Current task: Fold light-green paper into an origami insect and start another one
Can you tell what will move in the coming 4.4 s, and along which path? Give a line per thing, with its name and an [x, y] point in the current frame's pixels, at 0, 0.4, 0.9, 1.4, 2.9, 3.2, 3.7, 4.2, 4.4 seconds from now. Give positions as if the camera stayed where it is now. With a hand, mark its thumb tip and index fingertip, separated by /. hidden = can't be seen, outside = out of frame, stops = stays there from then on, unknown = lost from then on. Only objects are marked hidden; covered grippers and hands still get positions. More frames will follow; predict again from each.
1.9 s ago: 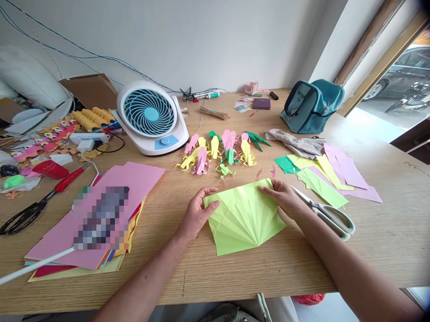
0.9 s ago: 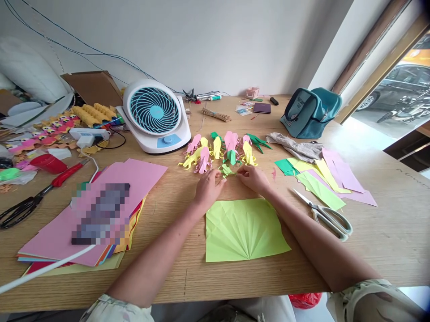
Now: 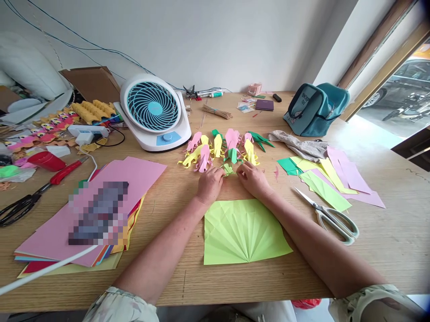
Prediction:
left hand: [219, 177]/[225, 177] [219, 178]/[225, 180] [219, 182]/[229, 181] [223, 184]/[229, 182] [225, 188]/[227, 177] [220, 185]/[225, 176] [215, 188]/[216, 193] [214, 189]/[218, 192] [211, 186]/[215, 189]
right hand: [241, 173]/[237, 175] [242, 174]/[238, 177] [242, 176]/[237, 179] [243, 177]/[236, 176] [249, 180]/[240, 178] [253, 178]/[244, 177] [264, 197]/[263, 191] [227, 173]/[224, 175] [230, 165]/[229, 167]

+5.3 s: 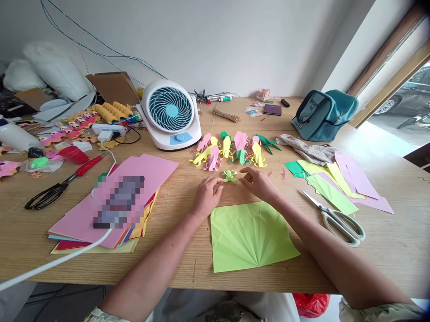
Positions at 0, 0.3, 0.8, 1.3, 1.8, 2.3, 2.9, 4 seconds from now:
creased light-green paper sheet: [251, 236] [251, 236] [245, 239] [254, 226] [258, 207] [260, 200] [259, 208] [244, 215]
left hand: [220, 187]/[224, 183] [219, 187]/[222, 183] [225, 179]/[228, 177] [240, 187]/[241, 187] [238, 189]/[232, 192] [235, 185]/[230, 187] [248, 200]/[242, 199] [262, 250]/[271, 229]
right hand: [242, 180]/[240, 174] [250, 202]/[250, 194] [260, 211]/[259, 208] [263, 197]/[261, 200] [281, 173]/[273, 172] [269, 183]/[274, 187] [271, 187]/[274, 189] [260, 208]/[262, 207]

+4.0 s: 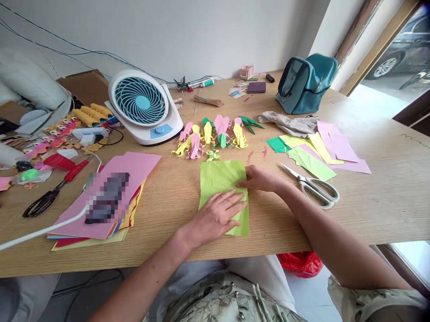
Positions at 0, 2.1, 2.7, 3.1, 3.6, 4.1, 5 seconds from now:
creased light-green paper sheet: [224, 195] [226, 203] [226, 188] [230, 204] [215, 214] [216, 213] [216, 207]
left hand: [238, 223]/[247, 204] [191, 223]/[198, 220] [184, 210]/[193, 188] [214, 227]/[229, 227] [227, 244]/[232, 240] [226, 218]/[210, 225] [220, 199]/[218, 202]
right hand: [238, 187]/[241, 186] [246, 175]/[235, 169] [247, 168]/[238, 158] [243, 176]/[231, 168] [249, 266]/[238, 235] [251, 237]/[250, 240] [257, 231]/[250, 220]

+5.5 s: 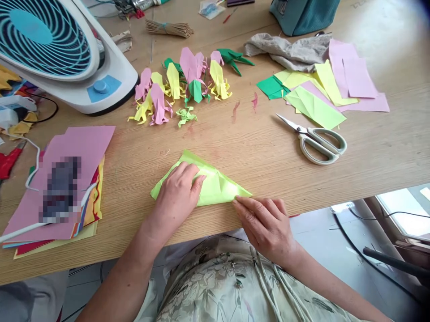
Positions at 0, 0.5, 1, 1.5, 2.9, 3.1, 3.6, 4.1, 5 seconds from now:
left hand: [201, 176]/[199, 181] [201, 176]/[197, 181] [203, 175]/[200, 179] [203, 174]/[200, 180] [203, 172]/[200, 179] [203, 173]/[200, 179] [203, 173]/[200, 176] [203, 173]/[201, 169] [220, 190]/[213, 168]
right hand: [243, 217]/[233, 204] [246, 219]/[238, 206] [248, 223]/[240, 207] [253, 222]/[245, 208] stops

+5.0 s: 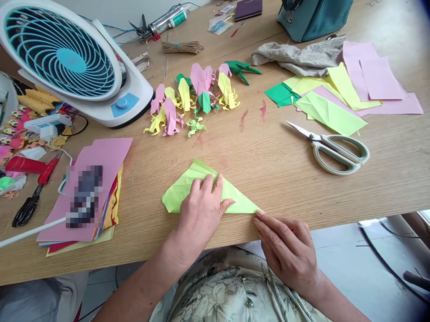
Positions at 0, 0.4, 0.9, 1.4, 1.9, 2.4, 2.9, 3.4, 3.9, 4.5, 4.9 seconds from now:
left hand: [228, 199]/[221, 177] [231, 199]/[222, 177] [233, 199]/[221, 179] [249, 199]/[225, 178] [247, 201]/[223, 179] [234, 199]/[222, 179] [234, 199]/[223, 178] [233, 199]/[223, 178] [236, 198]/[222, 178] [231, 204]/[219, 178] [231, 204]/[222, 180]
right hand: [263, 234]/[254, 221] [264, 234]/[255, 221] [263, 234]/[254, 221] [263, 234]/[255, 222] [263, 235]/[254, 223] [251, 237]/[251, 212] [262, 238]/[265, 214] [241, 232]/[238, 207] [244, 237]/[240, 207] [244, 238]/[239, 209] [217, 210]/[205, 186]

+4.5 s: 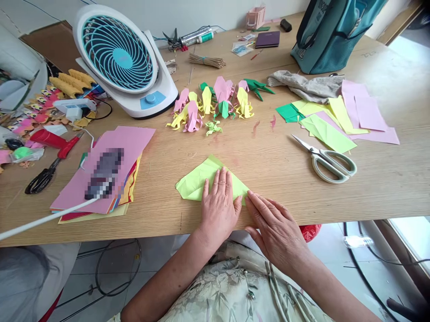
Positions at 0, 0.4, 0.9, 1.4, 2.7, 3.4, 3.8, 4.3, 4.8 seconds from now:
creased light-green paper sheet: [214, 182] [211, 181] [210, 183] [211, 183] [213, 185] [213, 185] [214, 185] [212, 185] [220, 193]
left hand: [238, 195]/[230, 173] [238, 197]/[232, 176] [231, 196]/[228, 176] [242, 239]/[234, 202] [241, 232]/[232, 194] [229, 225]/[219, 191] [217, 217]/[216, 192] [217, 215]/[206, 188] [213, 224]/[206, 194]
right hand: [247, 225]/[246, 200] [229, 195]/[222, 175] [233, 195]/[220, 175] [232, 196]/[224, 179] [235, 196]/[224, 174] [263, 194]/[254, 170] [200, 221]/[201, 191] [237, 212]/[239, 185] [235, 190]/[238, 177]

